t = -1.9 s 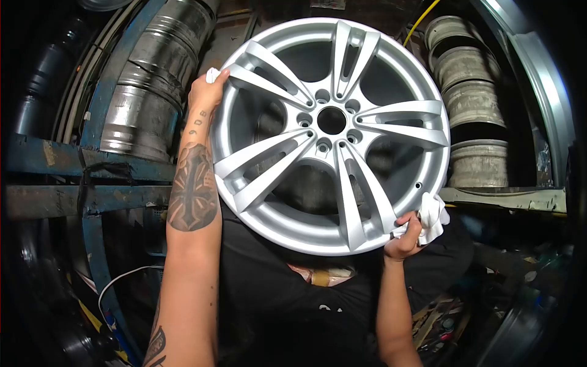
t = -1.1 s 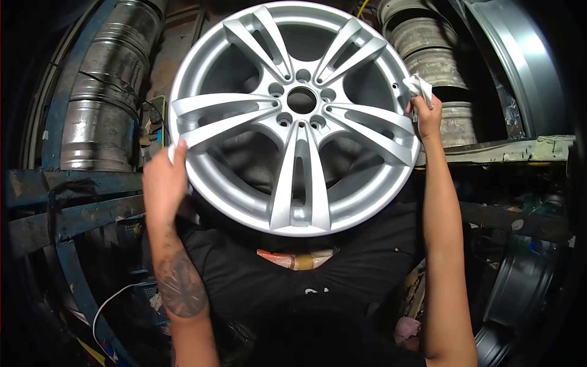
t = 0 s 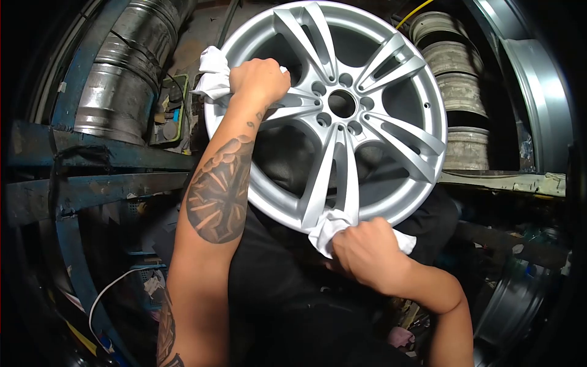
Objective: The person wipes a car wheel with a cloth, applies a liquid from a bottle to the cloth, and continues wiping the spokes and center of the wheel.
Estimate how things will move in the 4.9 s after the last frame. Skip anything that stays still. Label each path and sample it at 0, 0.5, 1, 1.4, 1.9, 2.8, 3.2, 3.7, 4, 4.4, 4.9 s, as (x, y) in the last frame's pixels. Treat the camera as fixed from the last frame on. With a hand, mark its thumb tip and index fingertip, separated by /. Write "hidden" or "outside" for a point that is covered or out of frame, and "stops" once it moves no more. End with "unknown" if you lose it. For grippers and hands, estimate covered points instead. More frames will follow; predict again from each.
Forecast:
white cloth: (216, 76) (215, 82) (219, 80) (217, 77) (216, 76) (278, 122) (407, 146) (409, 157) (398, 143) (389, 148) (384, 155)
white cloth: (336, 230) (329, 229) (331, 229) (357, 200) (354, 218) (366, 229) stops
left hand: (285, 72)/(272, 74) (288, 78)/(277, 80) (301, 82)/(297, 72) (295, 74)/(291, 68) (295, 78)/(290, 70) (365, 117)/(362, 119) (383, 132)/(390, 138) (371, 111)/(382, 127) (364, 117)/(376, 138) (355, 97)/(370, 126) (344, 89)/(362, 125)
right hand: (328, 264)/(353, 255) (326, 262)/(347, 244) (345, 249)/(352, 251) (344, 231)/(348, 217) (335, 239)/(344, 210) (378, 199)/(362, 180) (387, 177)/(352, 155) (336, 181)/(339, 157) (326, 173)/(324, 142) (322, 195)/(313, 161) (316, 195)/(305, 148)

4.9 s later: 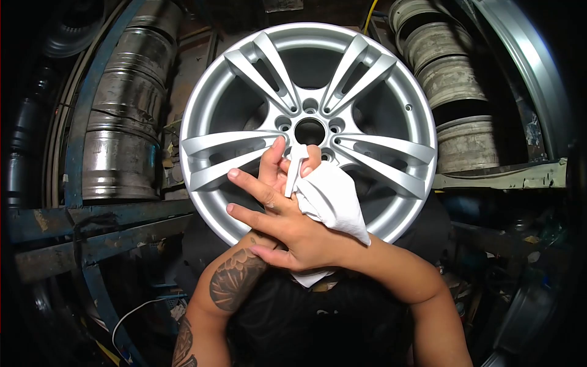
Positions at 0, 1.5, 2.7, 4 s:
white cloth: (329, 195) (375, 206) (387, 175) (300, 176)
left hand: (274, 136)/(298, 169) (321, 165)/(343, 185) (325, 187)/(353, 179) (269, 126)/(285, 115)
right hand: (259, 246)/(235, 210) (273, 255)/(276, 241) (354, 167)/(298, 163) (373, 152)/(342, 171)

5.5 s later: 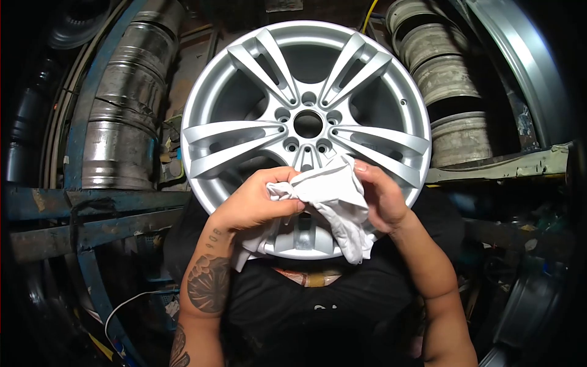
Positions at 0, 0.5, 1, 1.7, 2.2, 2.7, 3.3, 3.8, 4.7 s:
white cloth: (255, 239) (258, 236) (279, 240) (278, 240) (275, 238) (278, 241) (277, 240) (274, 244) (267, 245)
white cloth: (334, 197) (324, 214) (338, 204) (322, 213) (327, 211) (345, 212) (334, 220) (315, 218) (315, 221)
left hand: (305, 206)/(304, 196) (298, 194)/(308, 192) (311, 190)/(326, 174) (301, 164)/(299, 148) (298, 161)/(296, 153) (321, 175)/(327, 183) (314, 180)/(303, 172) (317, 183)/(301, 181) (316, 185)/(302, 183)
right hand: (357, 163)/(332, 165) (346, 178)/(326, 181) (352, 171)/(336, 171) (333, 198)/(307, 201) (344, 182)/(323, 180) (354, 176)/(341, 160) (346, 199)/(309, 194) (339, 195)/(326, 169) (326, 217)/(321, 183)

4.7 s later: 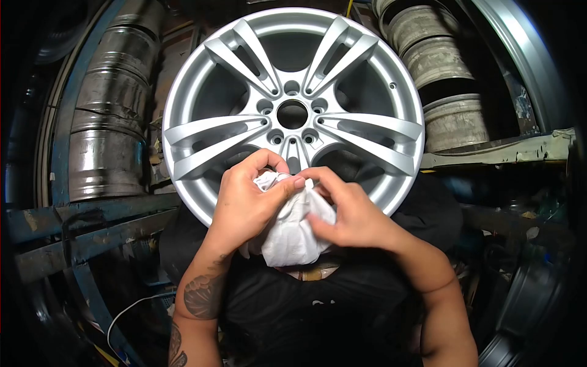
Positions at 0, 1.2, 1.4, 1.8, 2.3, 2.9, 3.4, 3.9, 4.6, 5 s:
white cloth: (251, 247) (246, 246) (247, 241) (257, 240) (254, 235) (273, 245) (262, 252) (337, 278) hidden hidden
white cloth: (295, 223) (290, 226) (297, 225) (302, 222) (304, 217) (328, 219) (323, 226) (406, 219) (385, 174) (375, 196)
left hand: (300, 180)/(284, 178) (310, 188)/(309, 176) (307, 178)/(304, 169) (316, 175)/(317, 160) (315, 168)/(315, 151) (321, 216)/(321, 178) (298, 212)/(312, 195) (371, 306)/(375, 289) (344, 272)/(344, 268) (329, 275)/(331, 276)
right hand: (313, 214)/(305, 177) (299, 241)/(289, 195) (325, 227)/(289, 206) (312, 228)/(301, 198) (312, 218)/(293, 213) (340, 188)/(312, 195) (376, 207)/(316, 175) (415, 218)/(387, 197) (388, 182)/(373, 163) (384, 210)/(367, 201)

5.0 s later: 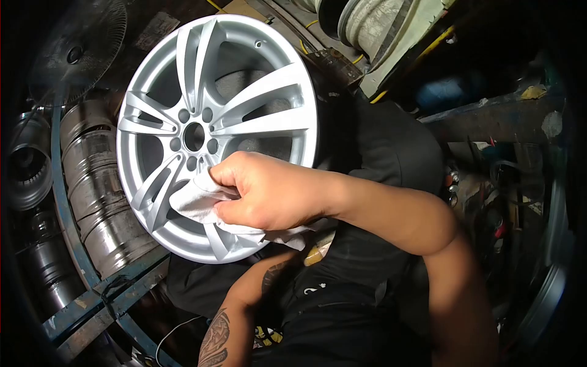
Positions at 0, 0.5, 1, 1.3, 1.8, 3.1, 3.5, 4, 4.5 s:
white cloth: hidden hidden (230, 307) (173, 304) (170, 267) (189, 271) (202, 289) (292, 285) (291, 280)
white cloth: (206, 202) (240, 181) (215, 186) (180, 237) (189, 234) (187, 242) (184, 246) (175, 212) (182, 199)
black polish bottle with red cap: hidden (262, 265) (151, 298) (97, 229) (108, 229) (110, 237) (132, 277) (276, 264) hidden
left hand: (293, 263)/(303, 260) (289, 265)/(288, 245) (155, 328)/(167, 286) (99, 263)/(95, 212) (100, 254)/(107, 205) (97, 264)/(100, 221) (122, 295)/(113, 254) (253, 252)/(268, 248) (254, 190)/(262, 183)
right hand: (223, 210)/(207, 209) (203, 164)/(189, 162) (193, 179)/(183, 182) (157, 245)/(165, 236) (162, 234)/(188, 211) (168, 213)/(170, 236) (164, 212)/(171, 240) (155, 165)/(159, 199) (166, 159)/(174, 194)

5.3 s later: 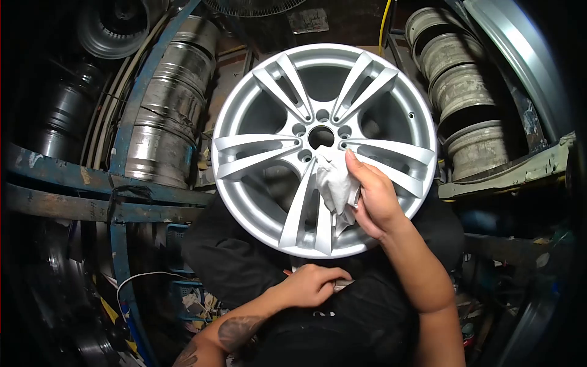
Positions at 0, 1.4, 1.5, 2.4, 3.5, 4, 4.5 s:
white cloth: (341, 285) hidden hidden hidden (262, 214) (262, 225) (265, 225)
white cloth: (335, 183) (317, 198) (323, 204) (319, 198) (308, 232) (299, 246) (304, 240)
left hand: (333, 286)/(347, 275) (336, 230)/(334, 192) (323, 212)/(314, 176) (304, 183)/(301, 181) (289, 120)/(291, 119) (294, 136)/(296, 132) (299, 161)/(311, 119)
right hand: (351, 150)/(328, 162) (344, 178)/(310, 192) (344, 174)/(310, 188) (347, 166)/(305, 176) (313, 245)/(318, 243) (302, 266)/(310, 260) (312, 266)/(314, 255)

